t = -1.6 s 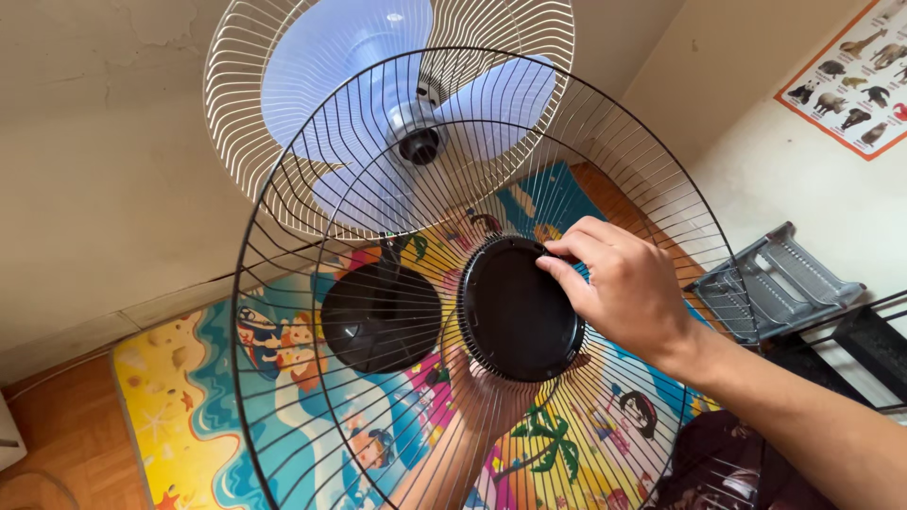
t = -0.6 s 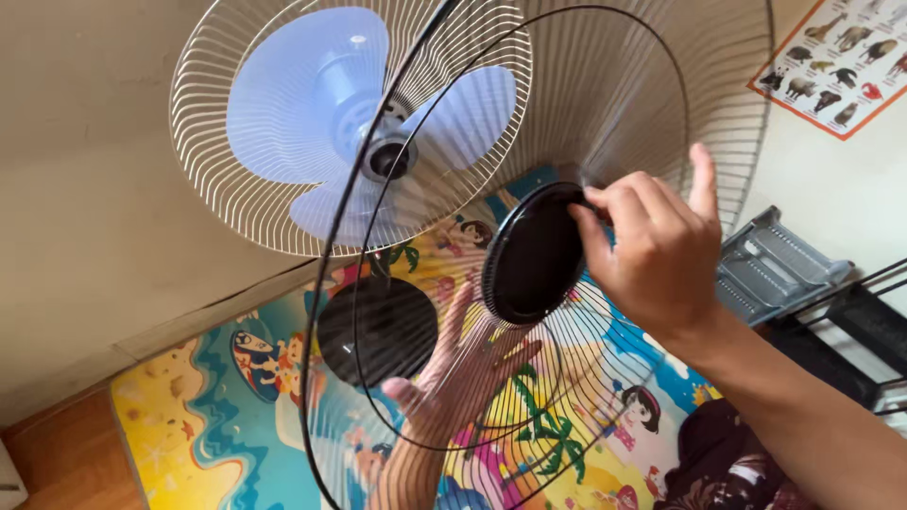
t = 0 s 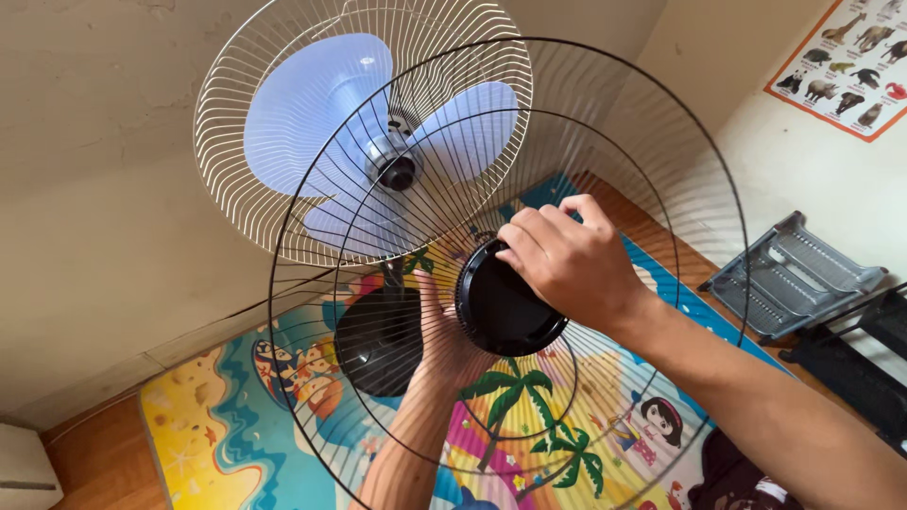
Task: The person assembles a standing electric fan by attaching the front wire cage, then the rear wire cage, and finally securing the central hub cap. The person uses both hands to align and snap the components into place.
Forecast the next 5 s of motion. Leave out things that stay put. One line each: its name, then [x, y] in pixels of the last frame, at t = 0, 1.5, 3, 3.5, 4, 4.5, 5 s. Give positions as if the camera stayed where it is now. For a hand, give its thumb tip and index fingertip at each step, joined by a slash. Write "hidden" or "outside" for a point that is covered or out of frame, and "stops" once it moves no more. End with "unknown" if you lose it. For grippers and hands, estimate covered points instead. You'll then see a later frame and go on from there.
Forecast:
black wire front fan cage with N.PLUS hub cap: [510, 295] [502, 318] [483, 302] [482, 308] [492, 312] [493, 315] [528, 307]
left hand: [414, 276]/[504, 262] [431, 285]/[478, 278] [395, 285]/[471, 250] [421, 284]/[472, 249] [426, 286]/[476, 249] [429, 284]/[478, 266] [476, 308]/[507, 272]
right hand: [502, 255]/[509, 234] [500, 283]/[515, 274] [503, 378]/[496, 355] [521, 366]/[484, 352] [512, 376]/[478, 363] [504, 393]/[480, 361] [538, 381]/[520, 349]

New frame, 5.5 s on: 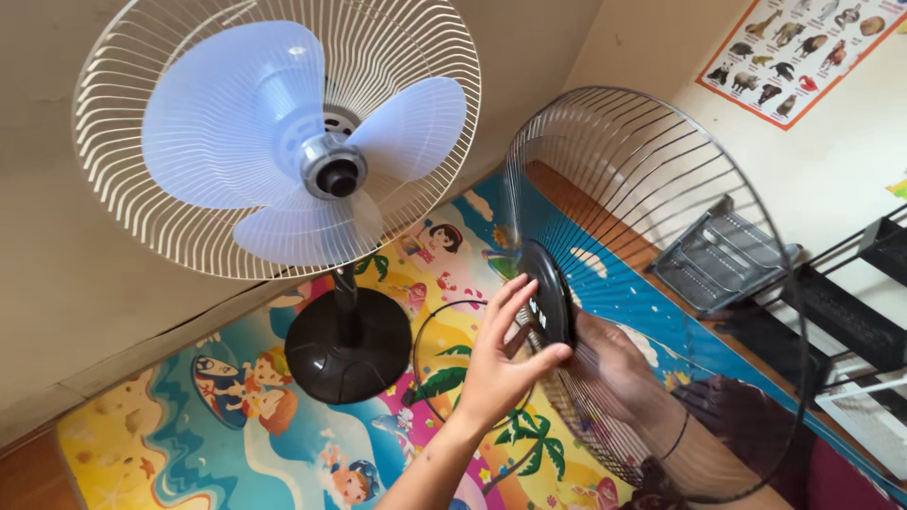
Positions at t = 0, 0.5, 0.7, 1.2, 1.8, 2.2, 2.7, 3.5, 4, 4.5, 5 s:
black wire front fan cage with N.PLUS hub cap: [550, 300] [526, 306] [520, 307] [500, 312] [461, 311] [466, 306] [459, 304] [460, 304] [458, 311] [446, 320] [464, 323]
left hand: [558, 347]/[532, 289] [530, 333]/[507, 289] [513, 329]/[499, 293] [477, 326]/[477, 297] [442, 329]/[449, 308] [435, 326]/[443, 310] [431, 326]/[438, 310] [415, 324]/[430, 313] [389, 341]/[429, 323] [383, 347]/[421, 334] [405, 350]/[435, 331]
right hand: [578, 314]/[543, 302] [552, 314]/[522, 295] [542, 320]/[516, 298] [501, 311]/[490, 295] [467, 313]/[457, 304] [458, 313]/[455, 307] [450, 313]/[448, 308] [433, 311]/[436, 312] [416, 333]/[430, 320] [416, 369]/[419, 343] [422, 365]/[431, 336]

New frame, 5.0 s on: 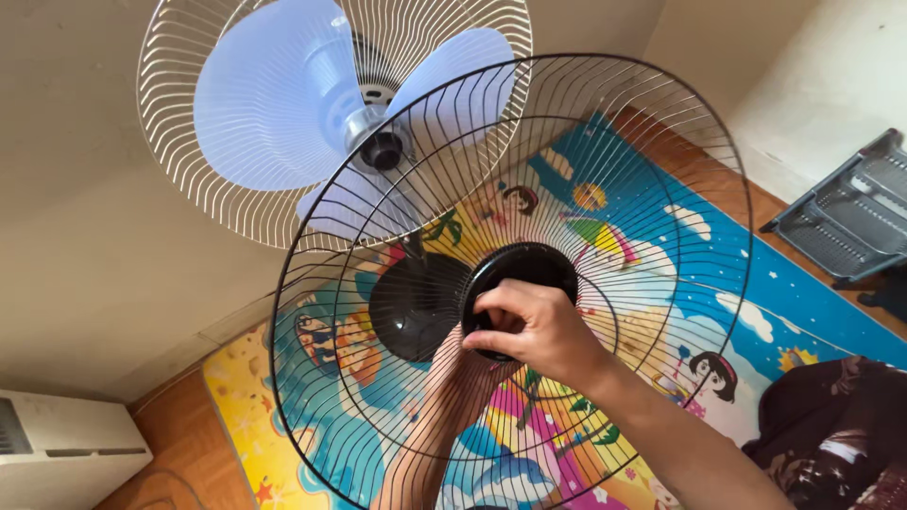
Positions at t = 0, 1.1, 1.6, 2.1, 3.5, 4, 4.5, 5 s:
black wire front fan cage with N.PLUS hub cap: [519, 299] [519, 304] [522, 291] [536, 285] [398, 148] [435, 183] [418, 239] [542, 265]
left hand: [456, 323]/[491, 305] [452, 301]/[524, 284] [450, 277]/[526, 257] [457, 249]/[517, 237] [351, 293]/[343, 285] [246, 317]/[221, 266] [287, 294]/[197, 257] [408, 321]/[324, 291]
right hand: [468, 342]/[479, 312] [540, 402]/[527, 353] [672, 484]/[630, 431] [792, 443]/[771, 430] [726, 103]/[700, 35] [664, 117]/[633, 120] [639, 123]/[614, 102] [816, 160]/[751, 175]

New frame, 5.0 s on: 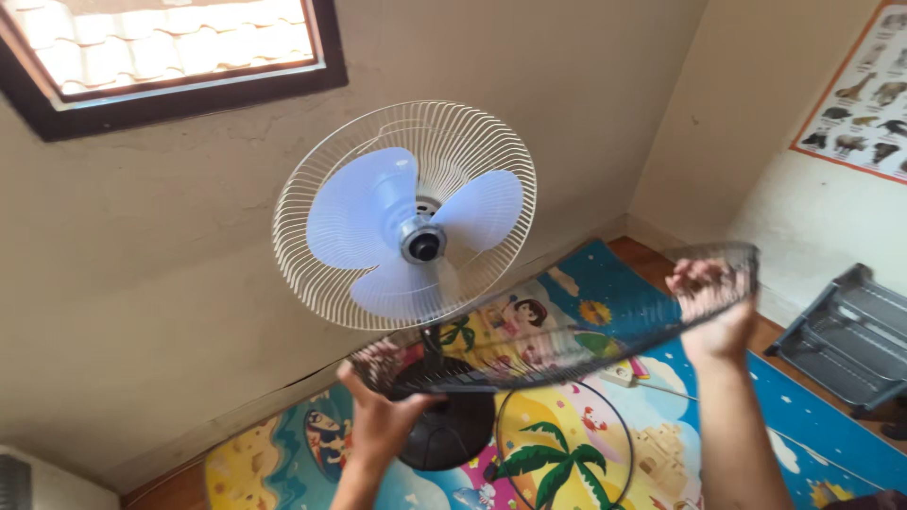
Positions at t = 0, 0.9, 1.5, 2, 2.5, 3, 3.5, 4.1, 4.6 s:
black wire front fan cage with N.PLUS hub cap: [553, 340] [627, 335] [647, 359] [611, 387] [475, 307] [455, 289] [449, 275] [436, 269] [429, 275]
left hand: [440, 386]/[374, 355] [476, 329]/[476, 309] [455, 319]/[487, 315] [444, 318]/[448, 330] [295, 316]/[270, 281] [326, 321]/[264, 285] [346, 310]/[276, 291] [341, 298]/[275, 282] [324, 298]/[273, 276]
right hand: [754, 265]/[710, 276] [823, 366]/[831, 325] [798, 388]/[761, 362] [757, 353]/[742, 333] [616, 253]/[610, 233] [591, 239]/[584, 223] [558, 215]/[560, 202] [536, 213]/[539, 201] [541, 221]/[535, 211]

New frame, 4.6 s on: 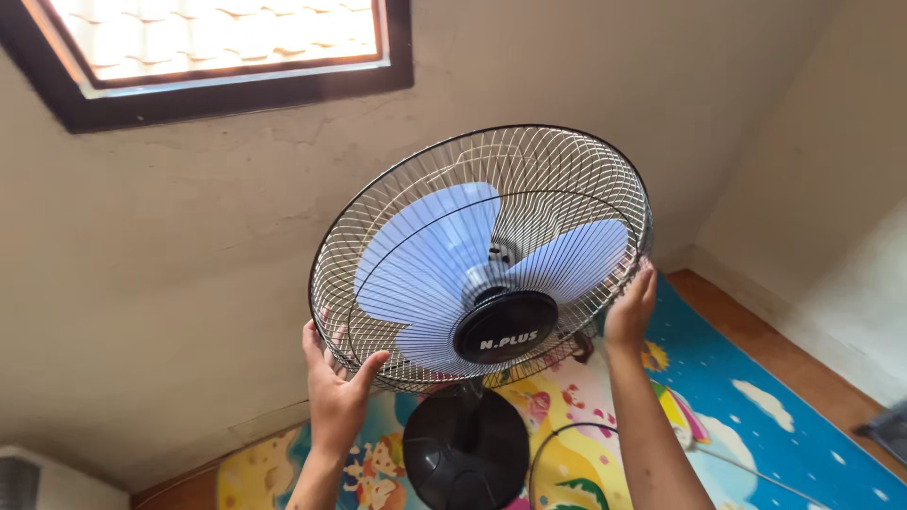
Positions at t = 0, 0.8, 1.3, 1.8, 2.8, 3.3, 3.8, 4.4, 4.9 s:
black wire front fan cage with N.PLUS hub cap: [506, 326] [517, 324] [505, 307] [537, 303] [528, 301] stops
left hand: [382, 352]/[322, 313] [405, 358]/[337, 318] [394, 350]/[331, 313] [420, 356]/[341, 316] [418, 358]/[335, 313] [415, 354]/[340, 311] [414, 354]/[334, 315] [417, 354]/[347, 308] [413, 358]/[340, 313]
right hand: [649, 269]/[635, 251] [660, 270]/[650, 252] [638, 266]/[645, 234] [656, 269]/[663, 228] [648, 268]/[657, 225] stops

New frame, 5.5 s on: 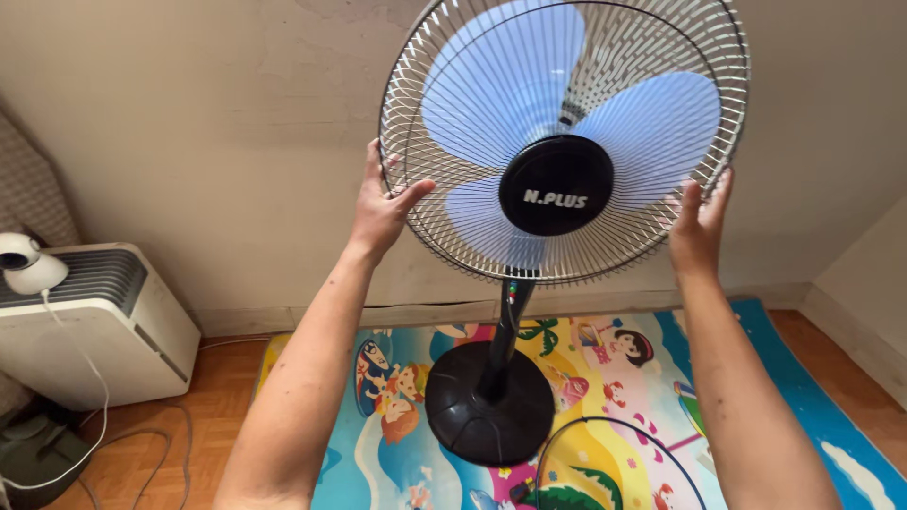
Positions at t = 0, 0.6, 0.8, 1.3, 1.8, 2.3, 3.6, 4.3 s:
black wire front fan cage with N.PLUS hub cap: [556, 184] [526, 226] [494, 269] [485, 375] [506, 447] [548, 442] [639, 392] [639, 392]
thin black fan rim ring: [621, 479] [621, 479] [621, 479] [621, 479] [621, 479] [621, 479] [673, 425] [671, 436]
left hand: [433, 182]/[388, 133] [383, 229]/[316, 173] [357, 267]/[289, 210] [366, 356]/[347, 308] [413, 431]/[405, 411] [457, 433]/[442, 418] [537, 500]/[534, 503] [535, 481]/[529, 482]
right hand: [695, 183]/[729, 168] [685, 227]/[731, 198] [648, 280]/[695, 227] [680, 379]/[633, 359] [616, 462]/[612, 453] [653, 482]/[647, 463] [686, 489]/[692, 483] outside

